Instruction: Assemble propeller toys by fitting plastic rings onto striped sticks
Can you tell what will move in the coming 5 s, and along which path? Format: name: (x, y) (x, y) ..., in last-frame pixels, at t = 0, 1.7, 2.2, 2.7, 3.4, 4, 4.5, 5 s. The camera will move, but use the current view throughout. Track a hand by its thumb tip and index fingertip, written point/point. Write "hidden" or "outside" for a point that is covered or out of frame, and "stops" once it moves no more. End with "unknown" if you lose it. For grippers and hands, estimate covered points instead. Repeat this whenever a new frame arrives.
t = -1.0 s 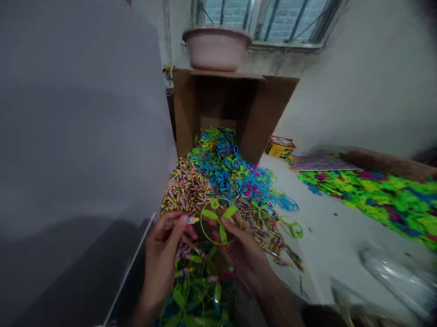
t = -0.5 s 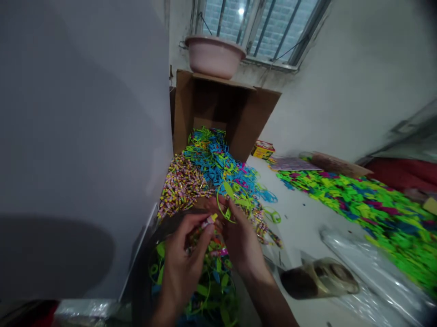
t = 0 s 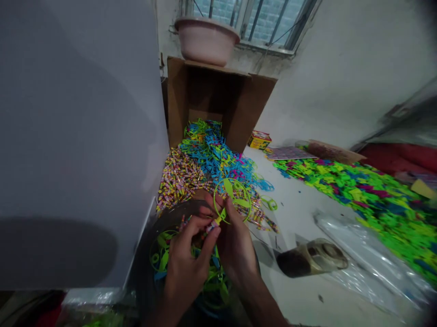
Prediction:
green propeller ring: (231, 201) hidden hidden (213, 235) stops
blue propeller ring: hidden hidden hidden hidden hidden hidden (227, 171) (224, 180)
striped stick: hidden hidden hidden hidden (190, 176) (190, 179) (190, 175) (198, 182)

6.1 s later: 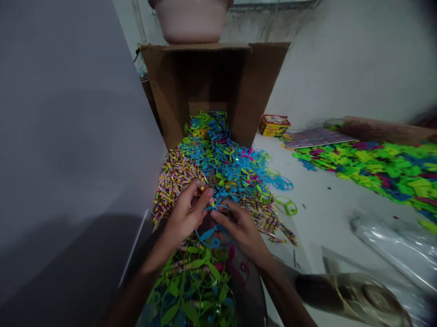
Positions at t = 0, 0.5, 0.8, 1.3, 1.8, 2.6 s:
blue propeller ring: (214, 227) (214, 239) (211, 255) hidden hidden hidden
striped stick: (208, 195) (204, 203) (195, 228) hidden hidden hidden
striped stick: hidden hidden hidden hidden (199, 186) (202, 204)
left hand: (213, 190)/(209, 197) (211, 204)/(207, 213) (186, 186)/(192, 202) (193, 202)/(190, 200) (196, 180)/(194, 184) (208, 214)/(205, 211)
right hand: (211, 212)/(215, 219) (207, 220)/(209, 228) (219, 215)/(215, 227) (211, 213)/(208, 194) (229, 194)/(220, 192) (219, 216)/(207, 216)

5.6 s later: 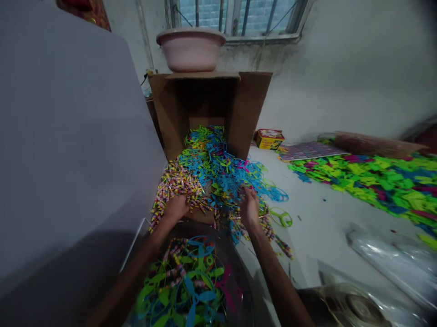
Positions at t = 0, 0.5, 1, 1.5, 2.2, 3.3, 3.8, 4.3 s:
blue propeller ring: (238, 194) (215, 213) (222, 211) (225, 216) (233, 216) (208, 252) hidden hidden
striped stick: hidden (200, 205) (202, 238) (203, 241) (202, 241) (179, 269) hidden hidden
left hand: (191, 198)/(189, 200) (203, 207)/(204, 205) (207, 237)/(204, 235) (209, 242)/(205, 243) (207, 245)/(207, 238) (179, 241)/(179, 247) (185, 207)/(182, 206) (188, 206)/(185, 204)
right hand: (244, 186)/(238, 188) (209, 213)/(208, 214) (218, 207)/(205, 208) (216, 213)/(207, 213) (224, 211)/(214, 212) (243, 205)/(231, 200) (219, 197)/(221, 201) (224, 198)/(223, 193)

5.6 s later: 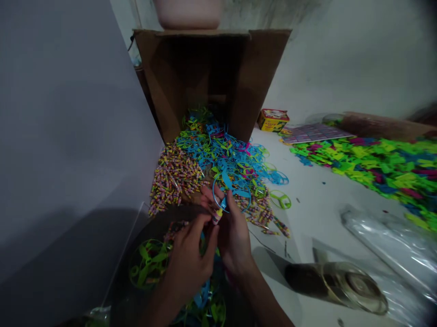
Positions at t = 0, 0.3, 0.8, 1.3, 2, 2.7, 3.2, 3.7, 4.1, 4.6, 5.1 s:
blue propeller ring: (230, 191) (234, 194) (239, 196) (240, 199) (242, 200) hidden hidden hidden hidden hidden hidden
blue propeller ring: hidden hidden hidden hidden hidden hidden (238, 180) (231, 203) (227, 211) (222, 219) (223, 224)
striped stick: hidden hidden hidden hidden hidden hidden (200, 183) (201, 202) (195, 195) (194, 203) (194, 209)
left hand: (215, 229)/(216, 223) (214, 234)/(218, 224) (212, 233)/(217, 221) (208, 237)/(215, 221) (215, 224)/(221, 231) (189, 197)/(191, 194) (202, 186)/(201, 184) (211, 200)/(212, 196) (200, 192)/(198, 193) (193, 191)/(191, 198) (196, 195)/(188, 213)
right hand: (227, 190)/(211, 186) (231, 192)/(215, 188) (234, 195)/(216, 191) (233, 197)/(214, 193) (230, 200)/(213, 195) (226, 191)/(226, 188) (245, 178)/(245, 178) (236, 200)/(231, 194) (219, 208)/(222, 213) (214, 212)/(218, 220) (211, 217)/(211, 217)

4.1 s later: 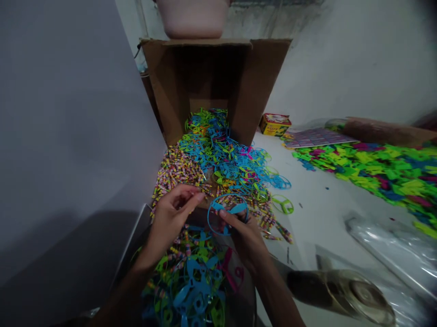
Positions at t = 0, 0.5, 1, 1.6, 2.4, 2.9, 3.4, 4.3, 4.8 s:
blue propeller ring: (228, 214) (223, 222) (224, 227) (223, 232) (200, 246) hidden hidden hidden hidden
striped stick: (197, 197) (195, 206) (196, 212) (195, 213) (178, 222) hidden hidden hidden hidden
blue propeller ring: hidden hidden hidden hidden hidden hidden (237, 184) (214, 218) (211, 222)
left hand: (201, 194)/(200, 196) (195, 194)/(193, 201) (197, 198)/(189, 215) (198, 198)/(190, 215) (182, 202)/(176, 221) (188, 189)/(194, 187) (195, 184)/(199, 183) (212, 184)/(206, 193) (208, 187)/(202, 196)
right hand: (220, 211)/(224, 216) (215, 215)/(219, 223) (212, 220)/(212, 220) (211, 226)/(210, 223) (234, 215)/(217, 206) (240, 194)/(238, 194) (246, 179)/(247, 181) (213, 207)/(212, 205) (210, 210)/(209, 211)

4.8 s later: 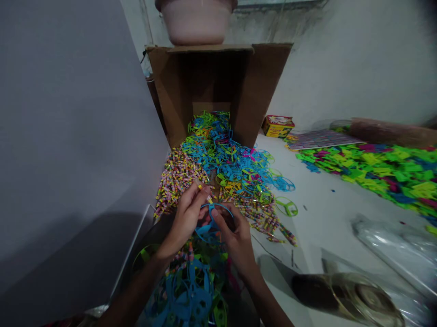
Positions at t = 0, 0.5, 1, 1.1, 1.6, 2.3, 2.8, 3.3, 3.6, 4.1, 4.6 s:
yellow propeller ring: (233, 186) (233, 186) (233, 186) (233, 186) (233, 186) (233, 186) (233, 186) (233, 186) (239, 180) (234, 204) (228, 216)
striped stick: hidden hidden hidden hidden hidden hidden hidden hidden hidden (214, 181) (211, 190)
left hand: (211, 188)/(205, 196) (213, 189)/(211, 199) (213, 196)/(208, 208) (209, 191)/(205, 201) (207, 186)/(207, 197) (209, 194)/(209, 208) (195, 202)/(193, 208) (209, 186)/(203, 182) (211, 180)/(206, 177) (216, 173)/(213, 177) (214, 183)/(211, 186)
right hand: (213, 210)/(212, 212) (223, 204)/(218, 217) (219, 204)/(214, 216) (214, 203)/(212, 211) (201, 214)/(201, 220) (203, 218)/(200, 228) (232, 193)/(232, 190) (240, 176)/(238, 180) (247, 175)/(243, 177) (229, 193)/(228, 193) (220, 204)/(219, 208)

